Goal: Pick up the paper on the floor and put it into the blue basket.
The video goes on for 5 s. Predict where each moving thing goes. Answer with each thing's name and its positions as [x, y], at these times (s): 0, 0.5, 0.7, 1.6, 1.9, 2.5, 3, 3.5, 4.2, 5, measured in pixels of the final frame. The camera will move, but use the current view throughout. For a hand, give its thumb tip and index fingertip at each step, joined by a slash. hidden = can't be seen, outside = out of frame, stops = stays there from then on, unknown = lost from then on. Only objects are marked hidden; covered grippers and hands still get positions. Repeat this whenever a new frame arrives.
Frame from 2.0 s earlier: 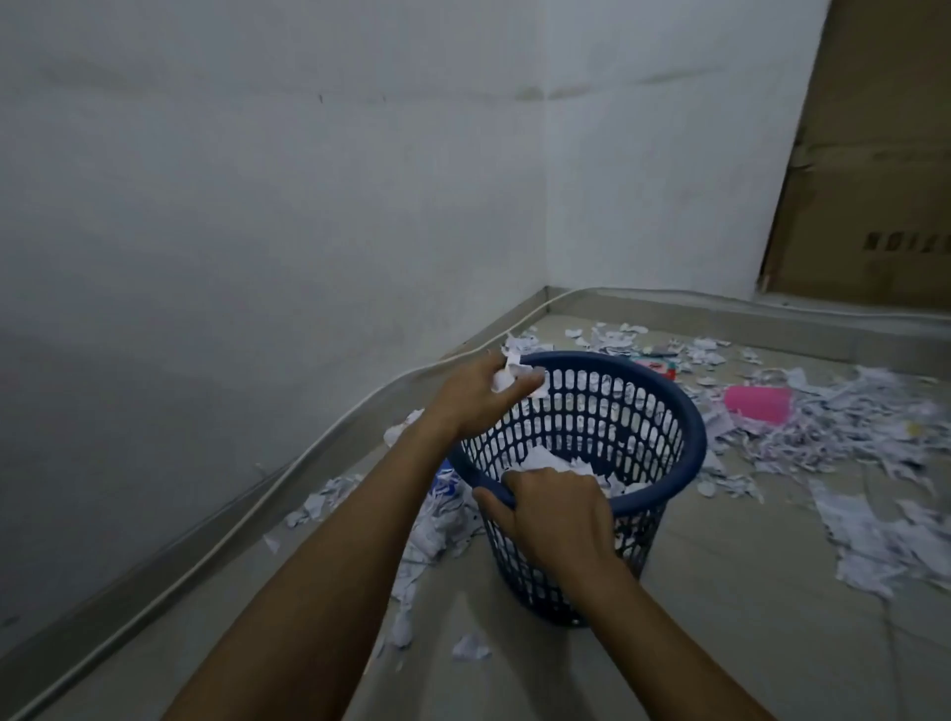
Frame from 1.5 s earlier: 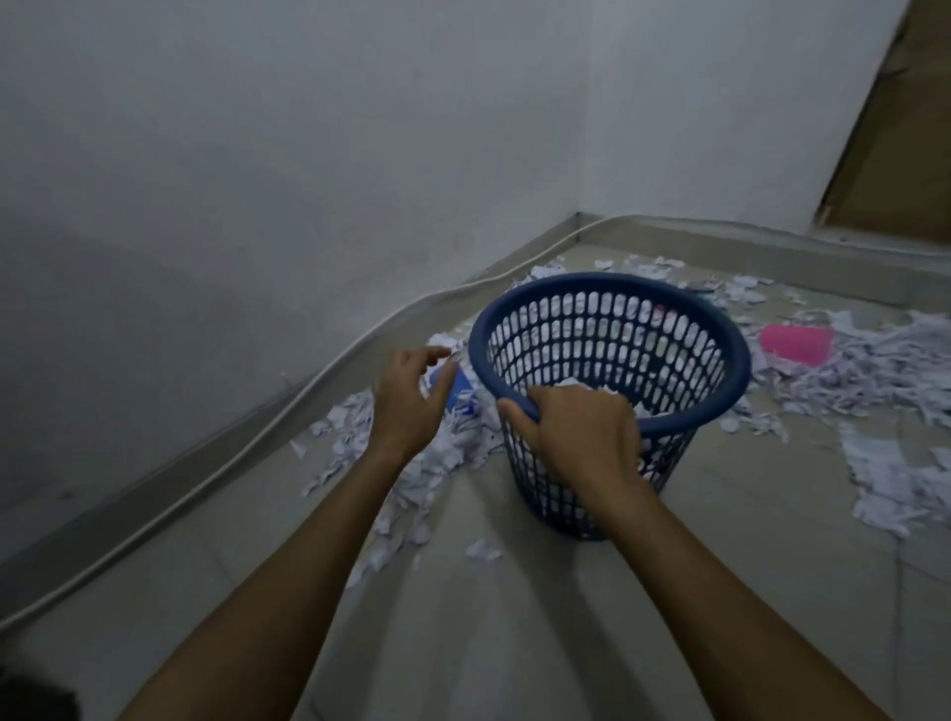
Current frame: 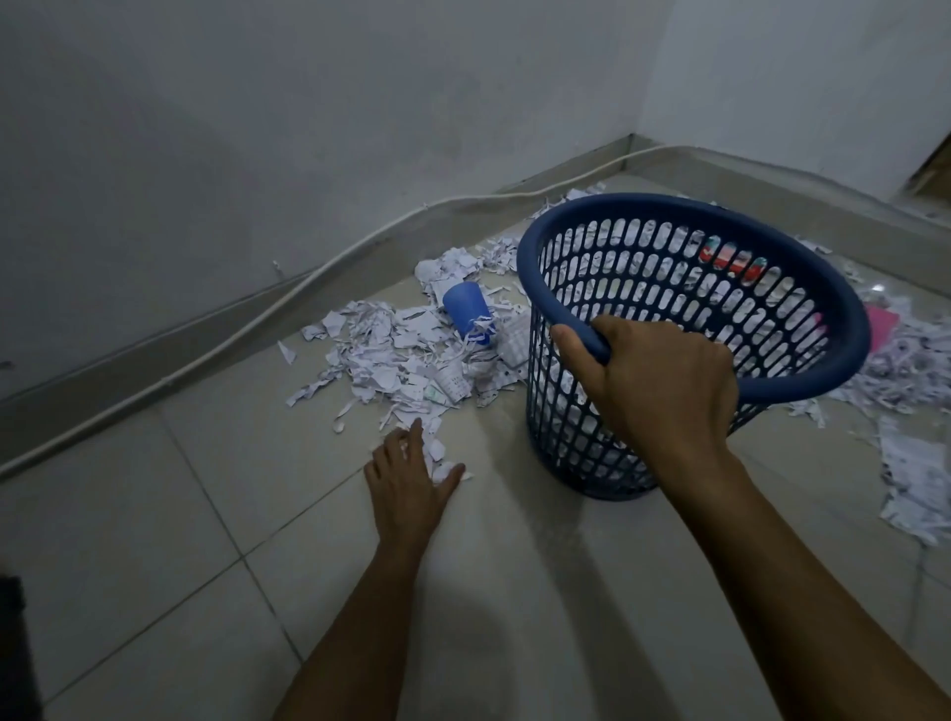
blue plastic basket: [673, 332] [669, 324] [667, 324] [698, 340] [698, 339] [708, 339] [714, 336] [702, 342] [676, 330] [679, 330]
handful of torn white paper: [425, 443] [429, 425] [434, 425] [491, 402] [605, 201] [923, 79] hidden hidden hidden hidden
small clump of white paper: hidden hidden hidden [460, 460] [460, 460] [460, 460] [460, 460] [460, 460] [460, 460] [435, 460]
left hand: [461, 467]/[413, 426] [441, 446]/[421, 422] [433, 454]/[422, 451] [441, 380]/[427, 404] [482, 236]/[473, 269] [713, 147]/[693, 173] [606, 196]/[603, 198] [451, 329]/[455, 325] [475, 477]/[430, 428] [443, 454]/[429, 471]
right hand: [562, 319]/[611, 366] [557, 316]/[608, 361] [551, 317]/[605, 363] [570, 315]/[615, 358] [568, 313]/[608, 352] [549, 319]/[594, 353] [558, 311]/[598, 349] [564, 308]/[603, 349] stops

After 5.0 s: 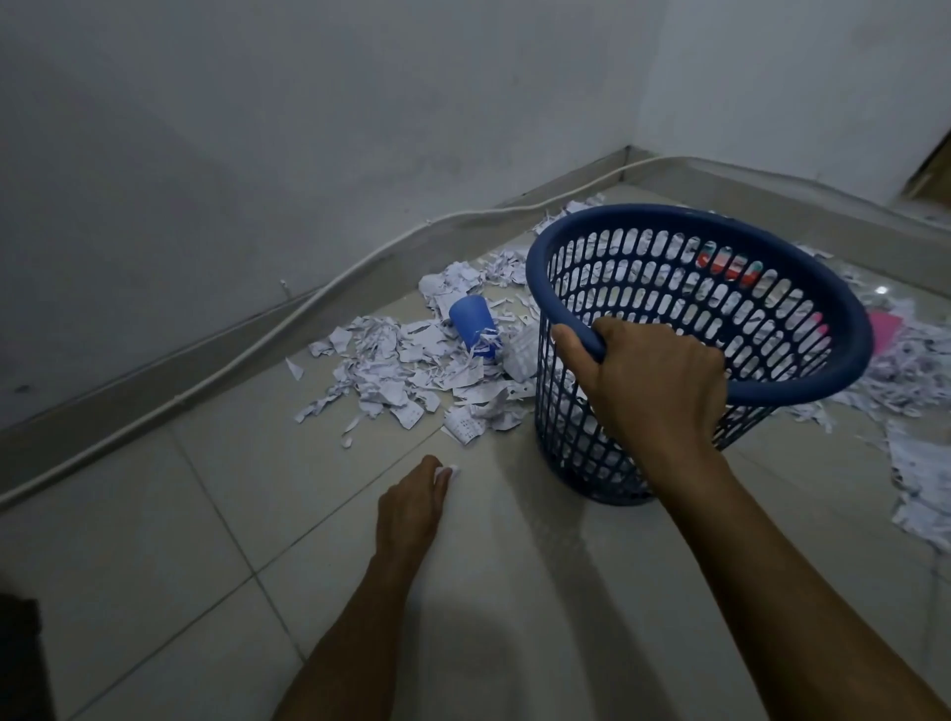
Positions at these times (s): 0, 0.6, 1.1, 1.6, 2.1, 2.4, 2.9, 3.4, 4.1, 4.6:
blue plastic basket: [681, 340] [691, 344] [686, 338] [701, 345] [689, 348] [685, 350] [683, 348] [687, 351] [694, 343] [704, 349]
small clump of white paper: [443, 473] [397, 429] [544, 239] hidden hidden hidden hidden hidden hidden hidden
small white paper scraps: hidden [409, 534] [409, 534] [409, 534] [409, 534] [400, 540] [409, 524] [395, 531] [559, 234] hidden
left hand: [451, 466]/[437, 484] [409, 414]/[411, 425] [546, 227]/[532, 250] [564, 234]/[568, 239] [396, 489]/[394, 477] [417, 528]/[398, 500] [420, 510]/[419, 512] [409, 502]/[414, 507] [524, 250]/[520, 260] [572, 252]/[573, 252]
right hand: [561, 321]/[609, 366] [564, 323]/[609, 364] [543, 343]/[585, 370] [556, 331]/[596, 363] [562, 322]/[606, 367] [561, 323]/[609, 366] [563, 323]/[607, 363] [564, 326]/[610, 364] [565, 322]/[610, 362] [567, 325]/[603, 357]

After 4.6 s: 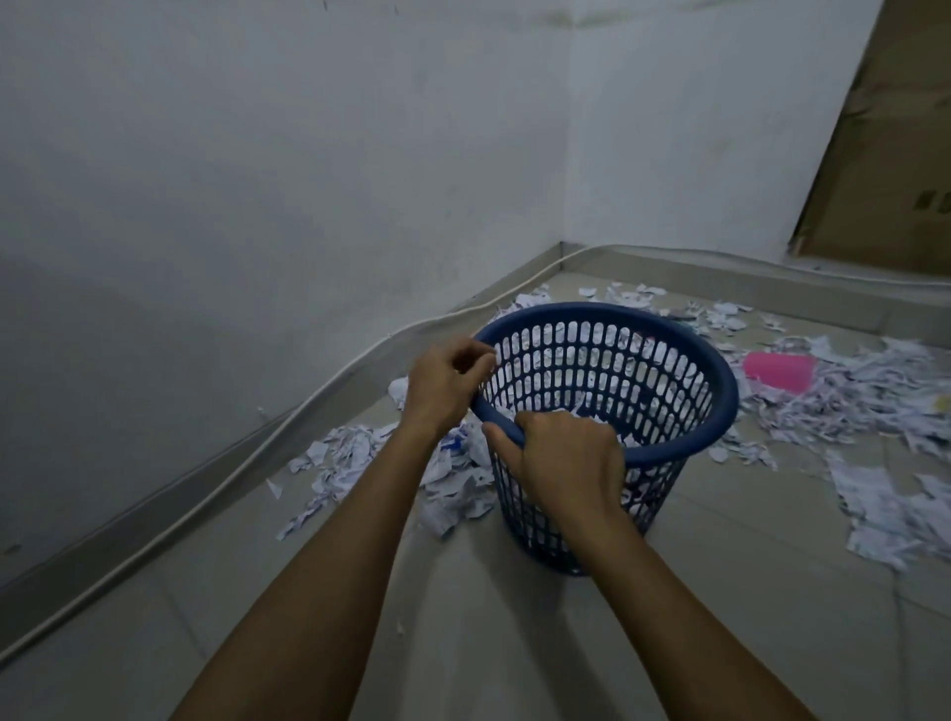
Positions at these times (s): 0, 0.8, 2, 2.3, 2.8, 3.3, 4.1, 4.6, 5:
blue plastic basket: [600, 421] [583, 423] [589, 418] [597, 415] [636, 393] [643, 373] [603, 338] [601, 340] [596, 362]
blue plastic cup: [452, 440] [452, 440] [452, 440] [452, 440] [452, 440] [452, 440] [442, 408] [430, 357] [498, 246]
left hand: [490, 355]/[492, 354] [398, 635]/[399, 626] [487, 356]/[483, 357] [495, 350]/[494, 360] [519, 330]/[515, 340] [509, 303]/[502, 310] [446, 402]/[421, 395] [439, 361]/[420, 356] [519, 259]/[499, 251]
right hand: [486, 418]/[527, 438] [479, 418]/[529, 443] [482, 415]/[524, 440] [488, 409]/[528, 435] [522, 374]/[555, 401] [535, 355]/[566, 382] [527, 339]/[554, 366] [520, 332]/[552, 359] [498, 353]/[531, 376]

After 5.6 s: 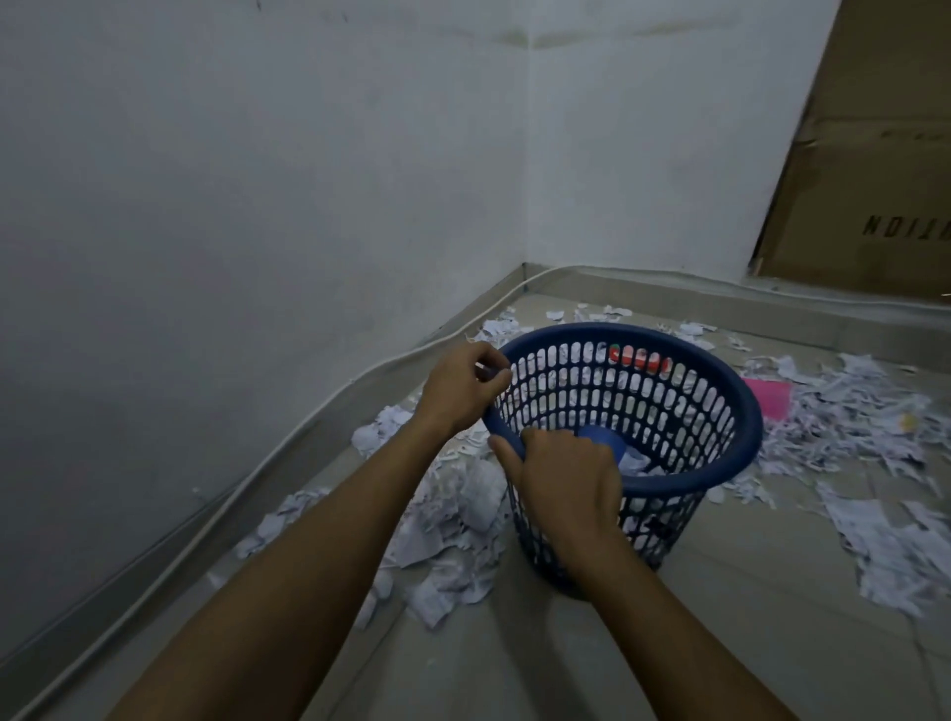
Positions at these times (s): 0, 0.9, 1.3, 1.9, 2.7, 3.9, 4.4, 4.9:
blue plastic basket: [617, 442] [600, 422] [593, 415] [602, 418] [603, 418] [616, 411] [608, 416] [610, 417]
bunch of shredded white paper: [423, 535] [423, 535] [430, 552] [414, 522] [442, 292] [557, 398] hidden hidden
left hand: [508, 370]/[504, 367] [446, 546]/[422, 513] [455, 565]/[433, 543] [421, 528]/[410, 550] [457, 299]/[449, 316] [550, 297]/[552, 298] [488, 368]/[488, 420] [546, 312]/[558, 332]
right hand: [491, 433]/[531, 449] [495, 398]/[536, 427] [497, 400]/[539, 427] [500, 400]/[541, 430] [496, 414]/[534, 435] stops

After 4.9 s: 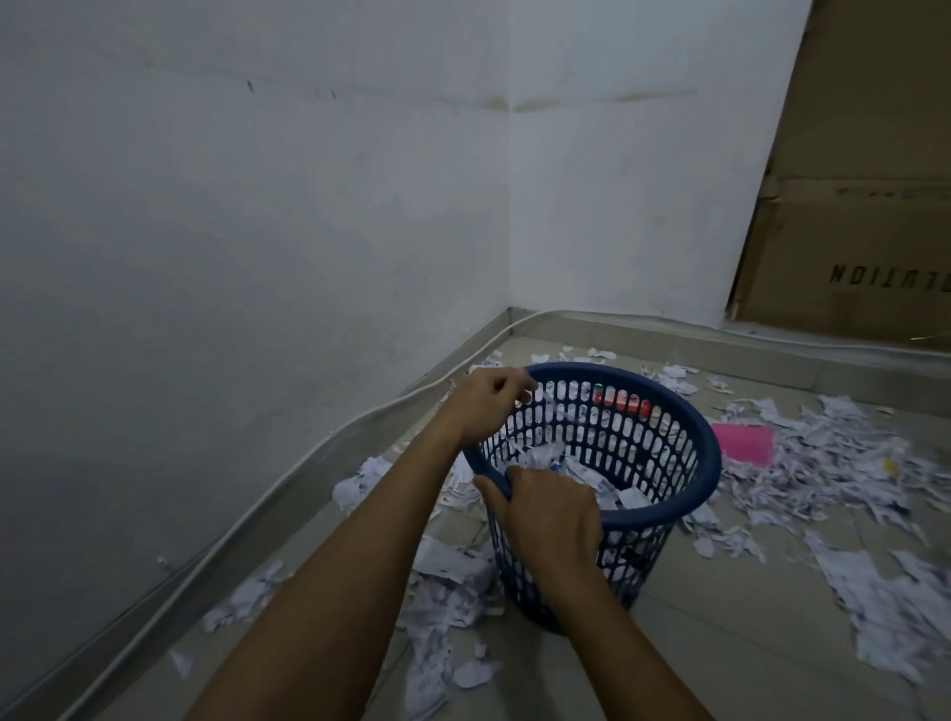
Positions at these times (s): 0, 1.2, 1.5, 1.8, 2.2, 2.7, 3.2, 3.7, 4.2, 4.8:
long paper piece with scraps: [444, 592] [444, 592] [444, 592] [444, 592] [443, 606] [433, 616] [385, 563] [387, 387] [536, 346] [583, 470]
left hand: [522, 373]/[535, 392] [462, 402]/[458, 411] [433, 504]/[427, 502] [465, 641]/[435, 575] [464, 675]/[435, 622] [425, 646]/[406, 666] [380, 552]/[367, 584] [402, 364]/[390, 392] [559, 248]/[540, 280] [544, 354]/[534, 353]

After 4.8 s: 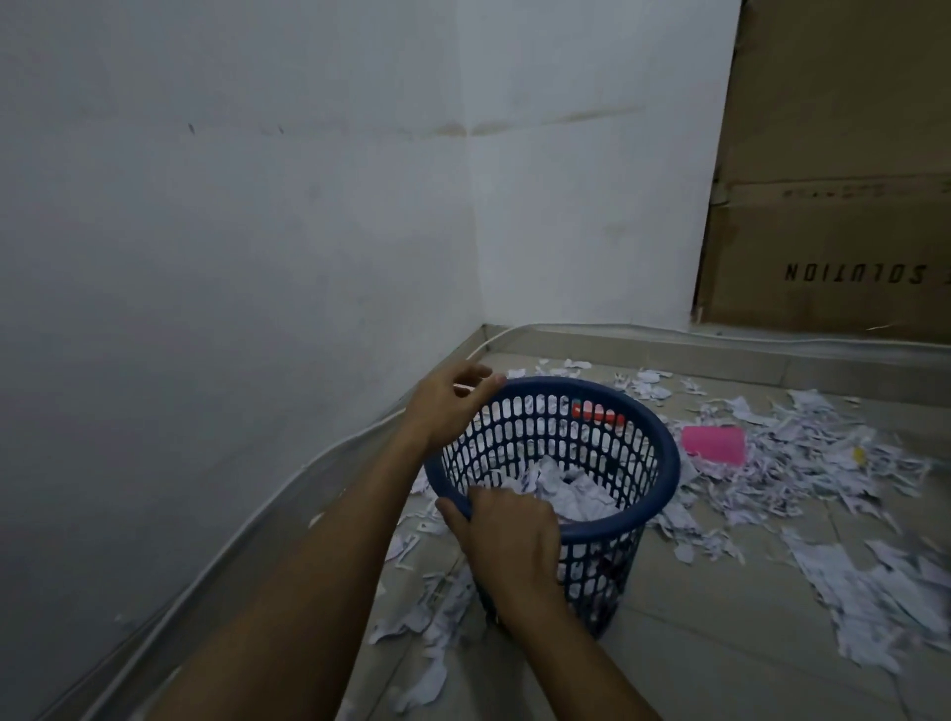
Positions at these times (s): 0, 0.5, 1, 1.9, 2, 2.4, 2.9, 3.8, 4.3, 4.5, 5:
blue plastic basket: [553, 492] [548, 500] [531, 503] [522, 503] [526, 502] [534, 502] [514, 512] [479, 517] [474, 520] [475, 519] [431, 520]
crumpled bunch of paper scraps: outside outside outside outside outside [274, 649] [305, 412] [464, 507] [464, 507] [464, 507] hidden
left hand: [499, 374]/[492, 373] [390, 507]/[392, 507] [319, 704]/[260, 671] outside [317, 704]/outside [339, 602]/[339, 606] [364, 400]/[364, 405] [414, 418]/[418, 424] [365, 458]/[365, 441] [346, 467]/[346, 456] [189, 718]/[159, 696]
right hand: [440, 496]/[481, 506] [443, 494]/[485, 517] [432, 496]/[476, 521] [427, 500]/[475, 522] [429, 498]/[477, 521] [436, 497]/[482, 521] [414, 523]/[462, 540] [352, 551]/[403, 567] [354, 545]/[401, 553] [360, 536]/[406, 541] [327, 535]/[379, 547]

